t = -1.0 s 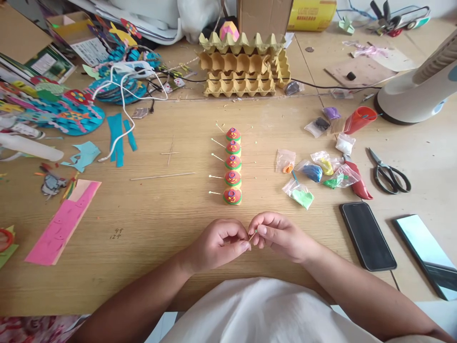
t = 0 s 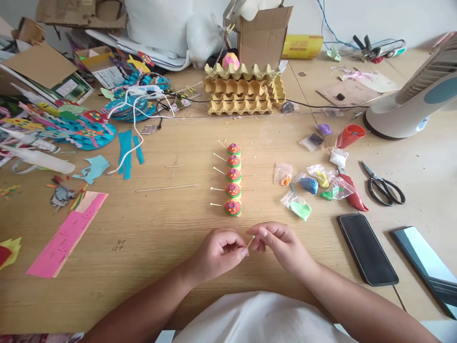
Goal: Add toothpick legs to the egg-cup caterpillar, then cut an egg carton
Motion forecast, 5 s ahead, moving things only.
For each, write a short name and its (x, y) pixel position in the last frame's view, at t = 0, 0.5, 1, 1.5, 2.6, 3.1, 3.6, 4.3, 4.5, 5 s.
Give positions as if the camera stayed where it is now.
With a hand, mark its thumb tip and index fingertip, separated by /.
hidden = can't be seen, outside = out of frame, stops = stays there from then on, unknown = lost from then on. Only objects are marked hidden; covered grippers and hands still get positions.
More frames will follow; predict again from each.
toothpick with clay tip: (251, 242) (250, 247) (254, 232) (252, 236) (259, 210) (257, 205) (251, 206) stops
left hand: (245, 250)/(244, 258) (246, 249)/(245, 258) (245, 241)/(245, 250) (243, 243)/(238, 253) (228, 215)/(235, 202) (227, 214)/(235, 200) stops
right hand: (257, 231)/(251, 240) (251, 239)/(252, 249) (255, 237)/(250, 227) (245, 249)/(249, 242) (254, 211)/(253, 213) (251, 206)/(252, 209) (247, 205)/(246, 208) stops

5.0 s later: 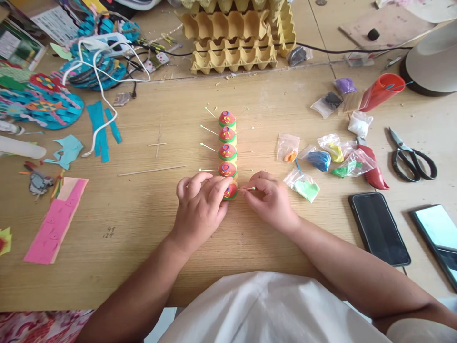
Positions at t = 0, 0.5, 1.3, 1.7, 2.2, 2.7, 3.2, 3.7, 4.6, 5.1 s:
right hand: (244, 189)/(241, 193) (244, 188)/(243, 194) (243, 190)/(242, 195) (243, 190)/(243, 194) (243, 190)/(242, 195) (242, 191)/(241, 197) (240, 191)/(242, 199) (240, 192)/(242, 200) (247, 195)/(244, 192) (268, 192)/(270, 188)

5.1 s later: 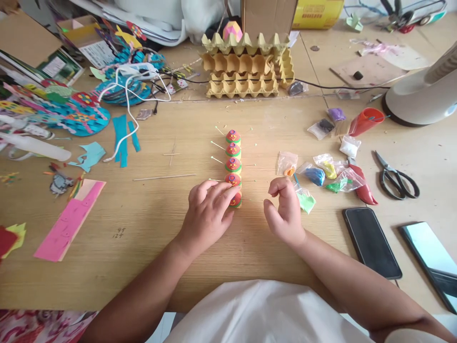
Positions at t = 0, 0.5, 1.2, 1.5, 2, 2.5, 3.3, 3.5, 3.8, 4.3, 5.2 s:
red and green egg-cup caterpillar: (233, 167) (233, 167) (233, 167) (233, 169) (233, 166) (216, 152) (199, 125) (198, 123) (198, 128) stops
bag of light green clay: (306, 201) (306, 201) (306, 201) (306, 201) (306, 201) (306, 201) (306, 201) (306, 201) (306, 201) (306, 201) (307, 186)
left hand: (228, 208)/(238, 189) (198, 199)/(199, 182) (199, 202)/(202, 187) (191, 215)/(187, 210) (190, 221)/(191, 222) (196, 228)/(200, 228) (202, 225)/(210, 227) (203, 225)/(212, 227) (204, 227)/(213, 228) (242, 234)/(245, 236) (241, 225)/(250, 220)
right hand: (269, 201)/(271, 197) (253, 204)/(252, 193) (250, 204)/(250, 190) (234, 206)/(232, 193) (233, 197)/(234, 197) (215, 178)/(217, 179) (192, 146)/(193, 147) (190, 143)/(192, 145) (190, 148)/(191, 140) (291, 213)/(285, 208) (310, 195)/(307, 191)

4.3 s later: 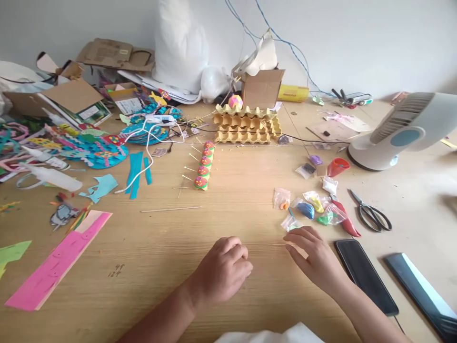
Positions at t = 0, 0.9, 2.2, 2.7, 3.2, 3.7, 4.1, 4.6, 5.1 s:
bag of light green clay: (291, 224) (302, 220) (376, 159) (298, 222) (257, 255) (261, 262) (261, 268) (262, 276) (314, 206)
left hand: (246, 268)/(249, 270) (245, 259)/(253, 253) (242, 256)/(252, 252) (244, 256)/(252, 250) (242, 251)/(246, 248) (246, 256)/(243, 263) (246, 257)/(236, 268) (247, 260)/(243, 269) (244, 256)/(250, 237)
right hand: (289, 244)/(283, 241) (303, 227)/(300, 224) (363, 158)/(363, 163) (292, 221)/(287, 224) (252, 254)/(251, 253) (251, 262)/(253, 261) (254, 255)/(254, 258) (253, 260)/(257, 268) (316, 194)/(309, 190)

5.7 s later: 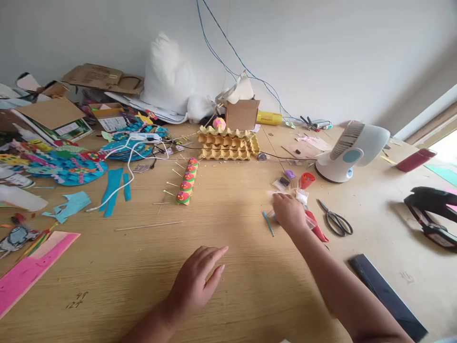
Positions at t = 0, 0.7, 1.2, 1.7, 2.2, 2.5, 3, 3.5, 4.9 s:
large yellow egg carton tray: (227, 132) (227, 132) (222, 129) (244, 78) (241, 139) (240, 190) (231, 207) (234, 202) (235, 224)
left hand: (219, 265)/(228, 248) (218, 262)/(228, 246) (217, 261)/(227, 243) (217, 261)/(226, 245) (203, 244)/(204, 230) (198, 243)/(199, 222) (201, 255)/(204, 241) (199, 246)/(202, 222) (212, 249)/(208, 235)
right hand: (276, 204)/(273, 201) (248, 153)/(246, 148) (241, 143)/(240, 136) (267, 121)/(264, 114) unknown

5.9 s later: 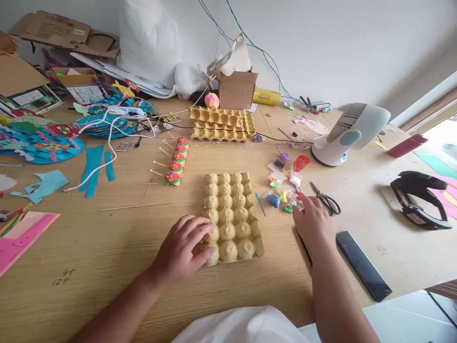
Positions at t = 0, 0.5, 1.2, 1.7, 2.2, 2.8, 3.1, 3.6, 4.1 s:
red utility knife: (299, 202) (303, 200) (281, 226) (261, 241) (268, 236) (265, 236) (263, 239) (265, 245) (260, 249)
left hand: (211, 246)/(216, 227) (211, 255)/(218, 230) (217, 255)/(221, 228) (219, 255)/(222, 226) (217, 260)/(225, 236) (223, 266)/(227, 240) (226, 271)/(228, 243) (225, 269)/(231, 238) (227, 269)/(230, 238)
right hand: (294, 205)/(295, 200) (303, 206)/(306, 196) (291, 229)/(284, 213) (275, 249)/(264, 227) (281, 243)/(275, 224) (274, 248)/(269, 231) (272, 252)/(266, 234) (271, 254)/(269, 238) (273, 262)/(265, 244)

